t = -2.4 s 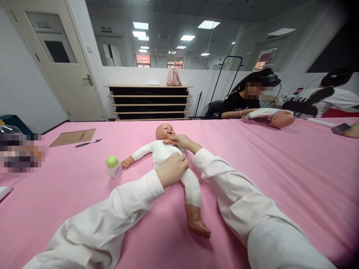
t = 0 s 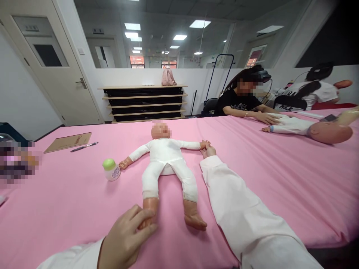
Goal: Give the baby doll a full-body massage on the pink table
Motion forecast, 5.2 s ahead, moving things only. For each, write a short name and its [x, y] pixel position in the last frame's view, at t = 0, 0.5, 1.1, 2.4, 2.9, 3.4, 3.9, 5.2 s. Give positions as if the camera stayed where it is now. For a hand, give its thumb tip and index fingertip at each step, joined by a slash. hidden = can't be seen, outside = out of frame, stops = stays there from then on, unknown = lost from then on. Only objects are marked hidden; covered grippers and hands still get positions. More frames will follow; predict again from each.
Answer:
left hand: [143, 225]/[157, 226] [154, 189]/[167, 191] [170, 169]/[175, 174] [146, 196]/[162, 192] [171, 168]/[176, 170] [151, 220]/[162, 222] [166, 174]/[178, 173] [158, 226]/[161, 222]
right hand: [205, 140]/[204, 137] [188, 130]/[187, 124] [165, 143]/[161, 143] [189, 132]/[190, 126] [161, 143]/[159, 143] [204, 142]/[203, 138] [178, 134]/[178, 128] [205, 141]/[205, 139]

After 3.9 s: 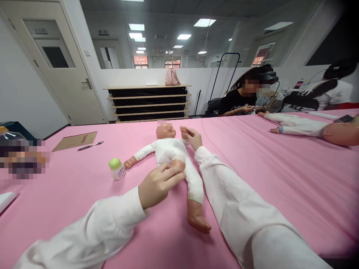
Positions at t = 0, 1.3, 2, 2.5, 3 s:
left hand: [172, 175]/[185, 175] [165, 228]/[167, 224] [181, 164]/[186, 165] [168, 180]/[178, 179] [170, 197]/[183, 196]
right hand: [183, 134]/[183, 129] [210, 143]/[210, 141] [173, 142]/[171, 141] [201, 137]/[201, 135] [194, 129]/[194, 126]

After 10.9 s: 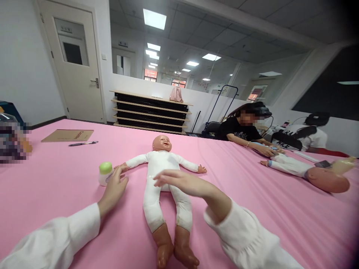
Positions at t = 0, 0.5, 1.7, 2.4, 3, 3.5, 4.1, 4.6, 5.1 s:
left hand: [127, 175]/[130, 167] [128, 169]/[124, 159] [125, 153]/[130, 154] [129, 154]/[130, 156] [130, 152]/[132, 154] [132, 153]/[134, 153] [129, 153]/[131, 154] stops
right hand: [159, 177]/[152, 184] [122, 160]/[121, 159] [128, 152]/[125, 151] [128, 153]/[124, 150] [129, 151]/[126, 151] [134, 147]/[128, 152] [129, 152]/[124, 154] [127, 153]/[125, 154] [130, 151]/[126, 153]

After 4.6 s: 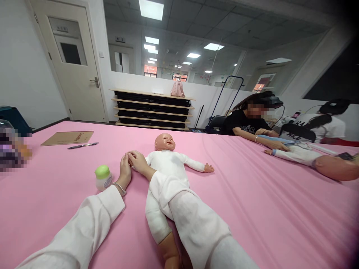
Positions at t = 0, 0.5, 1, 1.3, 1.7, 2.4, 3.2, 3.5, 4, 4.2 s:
baby doll in white bodysuit: [168, 170] [169, 171] [168, 173] [169, 177] [173, 182] [171, 178] stops
left hand: [128, 153]/[132, 156] [128, 153]/[131, 153] [124, 159]/[124, 158] [130, 167]/[128, 158] [136, 222]/[142, 200] [139, 221]/[146, 199] [142, 220]/[149, 203] [148, 232]/[150, 208] [148, 219]/[149, 198] [157, 228]/[159, 201]
right hand: [128, 154]/[125, 155] [131, 152]/[127, 154] outside/[138, 258] outside [140, 258]/[140, 251] [142, 253]/[138, 217] [144, 259]/[138, 224] [149, 228]/[140, 224] [150, 218]/[139, 215] [158, 235]/[154, 205]

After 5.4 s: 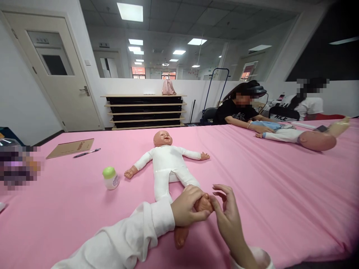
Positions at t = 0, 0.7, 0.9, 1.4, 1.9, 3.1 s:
left hand: [211, 214]/[209, 204] [221, 223]/[222, 211] [218, 218]/[219, 209] [207, 202]/[214, 213] [215, 219]/[214, 217] [213, 227]/[220, 231]
right hand: [213, 195]/[215, 187] [224, 209]/[213, 202] [225, 208]/[212, 201] [211, 212]/[208, 198] [220, 211]/[206, 201] [212, 210]/[211, 210]

